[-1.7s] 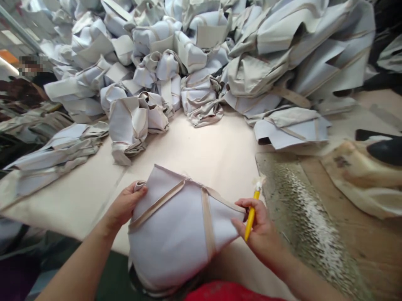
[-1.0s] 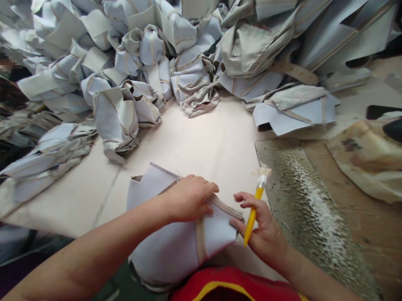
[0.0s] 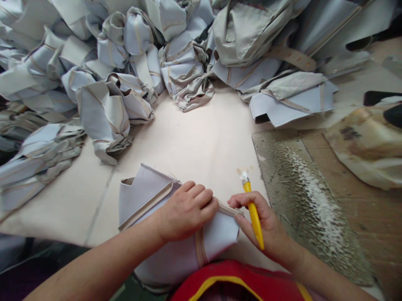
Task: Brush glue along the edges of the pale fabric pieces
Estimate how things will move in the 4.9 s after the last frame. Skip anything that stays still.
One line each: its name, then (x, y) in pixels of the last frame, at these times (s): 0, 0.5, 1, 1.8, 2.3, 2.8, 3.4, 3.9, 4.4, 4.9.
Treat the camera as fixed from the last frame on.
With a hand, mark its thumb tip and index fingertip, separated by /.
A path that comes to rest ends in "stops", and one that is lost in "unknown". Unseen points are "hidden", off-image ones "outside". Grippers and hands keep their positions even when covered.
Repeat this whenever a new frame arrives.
yellow-handled glue brush: (252, 209) (255, 209) (252, 207) (255, 203) (253, 204) (256, 202) (233, 193) (242, 192) (249, 191) (259, 195)
pale fabric piece with beige seams: (177, 230) (177, 229) (177, 227) (177, 224) (177, 223) (175, 224) (179, 225) (186, 221) (192, 216) (197, 219)
left hand: (211, 209)/(215, 205) (209, 208)/(217, 204) (211, 213)/(227, 211) (213, 206)/(220, 202) (214, 203)/(209, 202) (201, 194)/(199, 188) (207, 195)/(207, 194) (226, 197)/(223, 198) (229, 204)/(227, 197) (230, 202)/(227, 198)
right hand: (238, 216)/(238, 205) (246, 216)/(243, 208) (237, 217)/(240, 212) (237, 217)/(239, 211) (241, 212)/(241, 211) (244, 205)/(243, 202) (228, 201)/(228, 201) (235, 198)/(236, 199) (242, 202)/(243, 197) (244, 205)/(252, 205)

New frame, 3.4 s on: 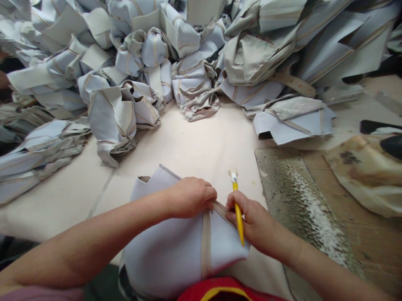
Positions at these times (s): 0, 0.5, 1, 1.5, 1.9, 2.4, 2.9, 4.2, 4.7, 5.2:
yellow-handled glue brush: (238, 207) (248, 206) (255, 207) (264, 211) (265, 207) (272, 208) (273, 209) (271, 199) (262, 197) (257, 198)
pale fabric piece with beige seams: (181, 236) (188, 232) (196, 228) (199, 232) (204, 228) (203, 217) (206, 213) (204, 209) stops
left hand: (211, 206)/(211, 205) (230, 211)/(227, 212) (233, 219)/(231, 211) (233, 216)/(231, 212) (238, 217)/(237, 212) (242, 208)/(238, 203) (244, 203)/(240, 199) (244, 196)/(245, 191) (243, 195)/(238, 194) (242, 197)/(239, 196)
right hand: (232, 215)/(233, 215) (240, 213)/(241, 214) (247, 217)/(248, 212) (248, 221)/(256, 222) (254, 225)/(261, 224) (263, 221)/(267, 214) (273, 220)/(270, 218) (267, 212)/(268, 208) (261, 206)/(257, 206) (259, 203)/(253, 203)

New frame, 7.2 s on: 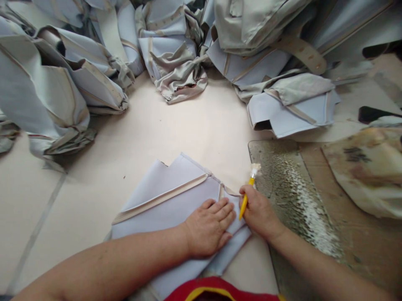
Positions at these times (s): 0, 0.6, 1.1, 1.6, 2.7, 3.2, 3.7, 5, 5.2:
yellow-handled glue brush: (249, 191) (242, 188) (265, 185) (260, 201) (263, 203) (269, 207) (282, 219) (293, 257) (291, 257)
pale fabric piece with beige seams: (178, 222) (179, 222) (178, 219) (179, 219) (177, 219) (182, 218) (182, 226) (181, 238) (182, 239)
left hand: (233, 238)/(238, 215) (233, 237)/(237, 217) (237, 228)/(235, 206) (243, 210)/(238, 202) (244, 219)/(242, 206) (244, 212)/(242, 201) (250, 211)/(252, 213) (260, 285)/(256, 279) (254, 284)/(254, 277)
right hand: (246, 200)/(240, 197) (236, 192)/(234, 192) (254, 190)/(255, 194) (255, 209)/(252, 211) (261, 209)/(256, 211) (267, 215)/(261, 214) (272, 225)/(272, 228) (267, 254)/(277, 254) (265, 253)/(274, 253)

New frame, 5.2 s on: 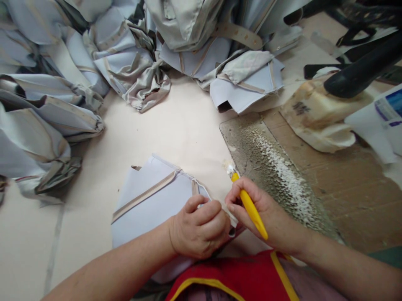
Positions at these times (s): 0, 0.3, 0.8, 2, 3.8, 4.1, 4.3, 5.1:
yellow-handled glue brush: (247, 201) (247, 200) (246, 199) (271, 188) hidden hidden hidden outside
pale fabric piece with beige seams: (163, 217) (165, 215) (165, 215) (240, 185) hidden hidden hidden hidden
pale fabric piece with grey lining: (246, 80) (246, 80) (246, 80) (246, 80) (251, 76) (250, 63) (256, 9) (250, 204)
right hand: (230, 205)/(235, 203) (231, 204)/(236, 204) (230, 203)/(235, 202) (237, 207)/(255, 186) unknown

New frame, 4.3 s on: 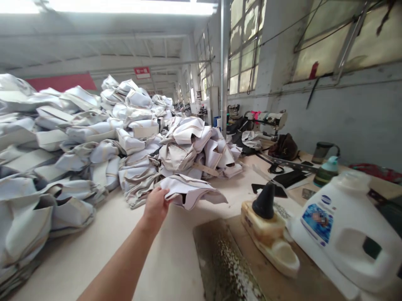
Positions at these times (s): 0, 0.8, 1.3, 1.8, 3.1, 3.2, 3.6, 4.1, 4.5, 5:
yellow-handled glue brush: hidden outside (301, 294) (307, 294) (221, 242) (227, 252) (222, 248) (236, 277) (241, 282) (246, 285)
pale fabric piece with grey lining: (188, 191) outside outside outside outside outside outside outside stops
left hand: (170, 186)/(169, 182) (189, 291)/(187, 273) (183, 253)/(176, 246) (195, 256)/(189, 254) (223, 290)/(216, 285) (223, 289)/(216, 284) (223, 290)/(215, 285) (218, 288)/(216, 285) outside outside

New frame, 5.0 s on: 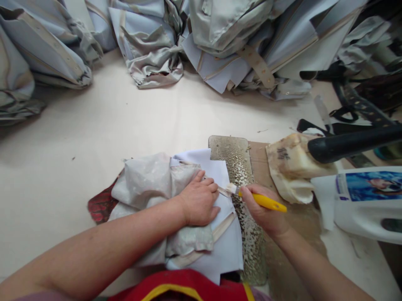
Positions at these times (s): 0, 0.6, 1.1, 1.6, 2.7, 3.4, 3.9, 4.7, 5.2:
yellow-handled glue brush: (256, 197) (250, 202) (259, 216) (262, 227) (262, 237) (262, 284) (281, 277) (389, 261) (381, 244)
pale fabric piece with grey lining: (174, 213) (172, 214) (171, 212) (171, 212) (169, 210) (170, 208) (176, 211) (169, 199) hidden
left hand: (221, 212)/(217, 198) (221, 211)/(217, 199) (219, 211)/(220, 198) (220, 212)/(220, 199) (220, 244)/(220, 241) (221, 245)/(221, 244) (198, 171)/(194, 148) (187, 153)/(179, 150) unknown
right hand: (239, 191)/(240, 200) (240, 194)/(242, 206) (245, 206)/(248, 221) (248, 214)/(250, 228) (249, 223)/(249, 238) (244, 264)/(247, 282) (261, 258)/(253, 253) (376, 242)/(365, 246) (380, 230)/(370, 236)

